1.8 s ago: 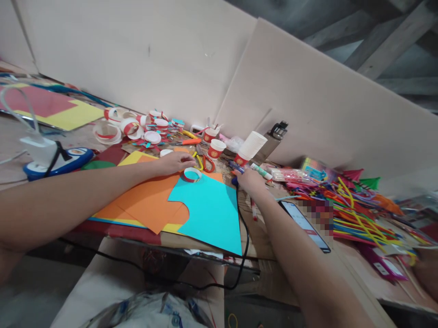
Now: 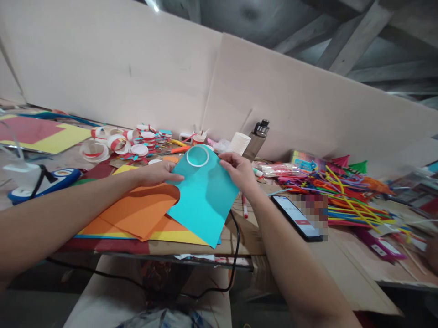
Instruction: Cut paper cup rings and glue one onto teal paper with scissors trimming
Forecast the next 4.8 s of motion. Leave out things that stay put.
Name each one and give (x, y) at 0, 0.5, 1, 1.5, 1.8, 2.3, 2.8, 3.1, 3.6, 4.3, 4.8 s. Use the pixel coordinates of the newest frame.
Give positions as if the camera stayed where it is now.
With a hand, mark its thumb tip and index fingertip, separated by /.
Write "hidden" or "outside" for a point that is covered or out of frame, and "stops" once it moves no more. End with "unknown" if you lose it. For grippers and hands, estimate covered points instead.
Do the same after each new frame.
teal paper sheet: (204, 194) (200, 149) (202, 164) (196, 168) (194, 168) (170, 119) (164, 118) (163, 129) (156, 109) (162, 109) (168, 118)
paper cup ring: (197, 156) (170, 130) (174, 151) (161, 170) (157, 169) (153, 137) (158, 139) (163, 146) (155, 137) (168, 136) (175, 142)
left hand: (186, 180)/(188, 181) (181, 157)/(181, 152) (161, 132)/(181, 149) (173, 152)/(179, 156) (168, 151)/(176, 151) (145, 123)/(152, 128) (146, 124)/(152, 129) (153, 132)/(161, 134) (142, 121)/(150, 126) (155, 124)/(163, 124) (169, 135)/(170, 132)
right hand: (221, 161)/(219, 158) (235, 149)/(224, 149) (223, 167)/(222, 157) (221, 169)/(220, 159) (221, 165)/(221, 148) (223, 163)/(225, 159) (190, 171)/(194, 168) (187, 171)/(190, 165) (190, 173)/(193, 163) (187, 166)/(190, 168) (188, 166)/(190, 167)

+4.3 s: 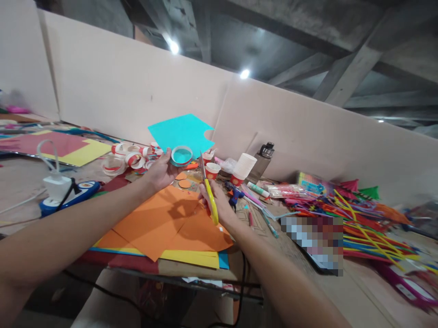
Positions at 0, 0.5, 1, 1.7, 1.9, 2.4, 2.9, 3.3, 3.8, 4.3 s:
teal paper sheet: (181, 136) (187, 145) (188, 137) (189, 141) (189, 139) (189, 141) (192, 140) (186, 132) (190, 135) (192, 135)
paper cup ring: (181, 156) (188, 163) (190, 159) (193, 162) (193, 161) (192, 162) (189, 161) (184, 164) (184, 166) (182, 167)
left hand: (171, 146)/(178, 145) (184, 156)/(185, 153) (184, 155)/(182, 152) (186, 159)/(185, 154) (186, 159)/(185, 154) (185, 160)/(185, 158) (181, 155)/(182, 156) (174, 152)/(180, 153) stops

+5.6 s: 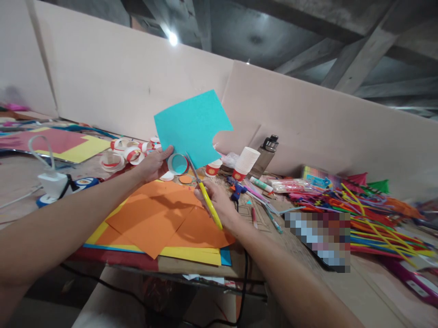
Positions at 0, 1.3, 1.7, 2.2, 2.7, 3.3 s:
teal paper sheet: (192, 129) (197, 133) (197, 131) (198, 133) (201, 136) (207, 137)
left hand: (174, 146)/(179, 147) (180, 151)/(186, 152) (180, 151)/(186, 153) (180, 152)/(185, 153) (181, 150)/(182, 155) (176, 146)/(186, 153)

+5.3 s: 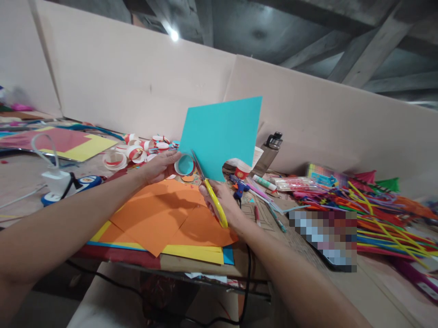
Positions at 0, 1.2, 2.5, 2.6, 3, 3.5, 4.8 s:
teal paper sheet: (220, 137) (223, 139) (229, 144) (230, 144) (230, 147) (229, 151) (233, 156)

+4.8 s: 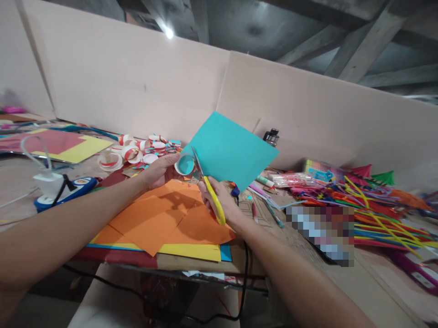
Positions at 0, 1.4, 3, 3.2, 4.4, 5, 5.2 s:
teal paper sheet: (229, 153) (230, 151) (226, 161) (225, 161) (225, 166) (223, 170) (225, 166)

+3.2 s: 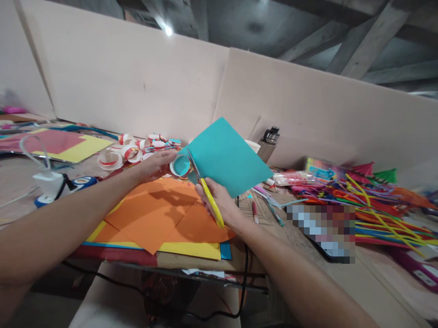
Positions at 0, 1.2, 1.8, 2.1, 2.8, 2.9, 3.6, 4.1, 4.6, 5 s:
teal paper sheet: (225, 159) (225, 165) (223, 168) (225, 165) (224, 169) (224, 170) (222, 172) (222, 171) (220, 167) (211, 164)

